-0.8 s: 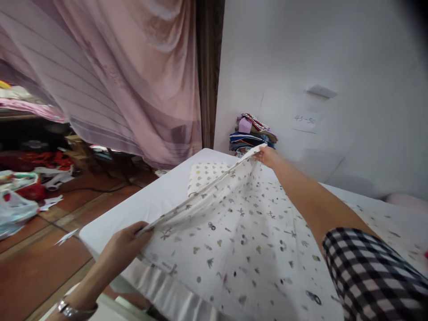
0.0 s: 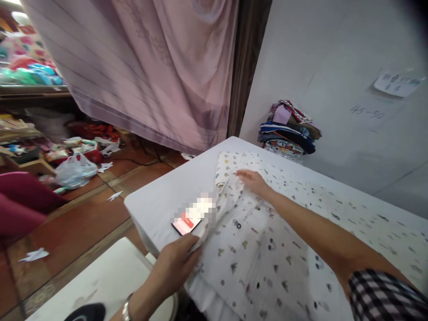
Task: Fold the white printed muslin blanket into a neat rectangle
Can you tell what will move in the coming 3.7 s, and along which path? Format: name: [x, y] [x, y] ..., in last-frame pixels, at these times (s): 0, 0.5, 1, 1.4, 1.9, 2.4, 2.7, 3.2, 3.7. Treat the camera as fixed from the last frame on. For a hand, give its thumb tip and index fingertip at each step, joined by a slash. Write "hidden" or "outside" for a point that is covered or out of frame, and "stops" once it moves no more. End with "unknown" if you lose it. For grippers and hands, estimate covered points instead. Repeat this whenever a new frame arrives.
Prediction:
white printed muslin blanket: [311, 245] [325, 256] [331, 262] [355, 277] [367, 291] [355, 282] [351, 273] [340, 270] [336, 271]
smartphone with lit screen: [193, 215] [195, 217] [195, 216] [178, 199] [176, 204] stops
left hand: [200, 249]/[199, 254] [193, 229]/[187, 210] [197, 225]/[187, 205] [183, 206]/[169, 192] [234, 255]/[228, 239] [182, 220]/[186, 214] [208, 203]/[205, 204] [221, 192]/[220, 192] [225, 191]/[218, 192]
right hand: [239, 177]/[235, 174] [259, 288]/[246, 268] [282, 310]/[268, 288] outside/[285, 298] outside outside outside outside outside

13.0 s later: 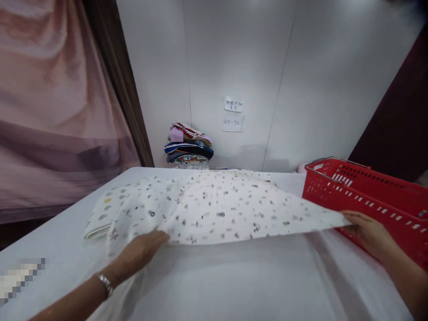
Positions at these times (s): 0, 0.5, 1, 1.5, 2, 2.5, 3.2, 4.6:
white printed muslin blanket: [214, 205] [216, 224] [211, 228] stops
right hand: [344, 217]/[344, 213] [367, 259]/[368, 255] unknown

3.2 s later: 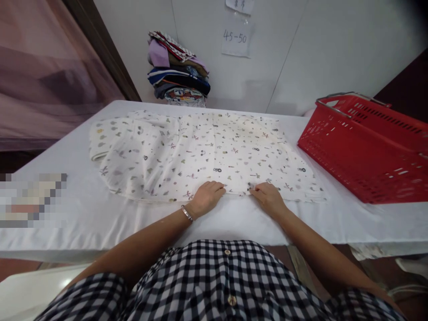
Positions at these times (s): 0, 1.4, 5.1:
left hand: [221, 191]/[223, 192] [225, 197]/[225, 201] unknown
right hand: [255, 192]/[251, 193] [258, 199]/[253, 198] [299, 163]/[297, 160]

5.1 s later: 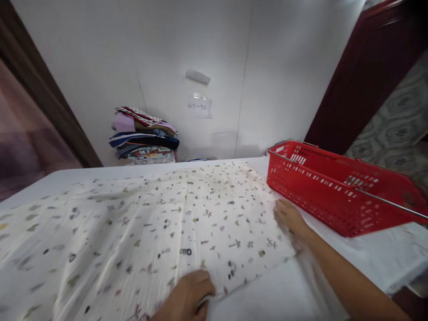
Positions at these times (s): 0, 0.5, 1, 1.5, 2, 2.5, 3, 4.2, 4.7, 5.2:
white printed muslin blanket: [167, 227] [167, 227] [167, 228] [168, 227] [170, 229] [178, 235] [184, 235] [163, 240] [162, 240] [133, 268]
right hand: [277, 209]/[275, 205] [297, 227]/[301, 231] [293, 233]/[296, 231] [300, 229]/[300, 222] [284, 222]/[282, 212] [270, 218]/[271, 209] [250, 242]/[240, 231] unknown

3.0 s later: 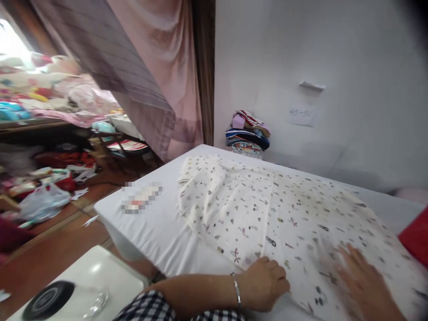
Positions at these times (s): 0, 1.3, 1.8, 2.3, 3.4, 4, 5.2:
white printed muslin blanket: [267, 218] [259, 211] [259, 211] [252, 214] [262, 220] [266, 222] [255, 214]
left hand: [280, 297]/[282, 290] [165, 200]/[173, 195] [148, 206]/[152, 197] [167, 210]/[176, 202] [208, 227]/[207, 228] [209, 229]/[211, 224] [165, 209]/[167, 209]

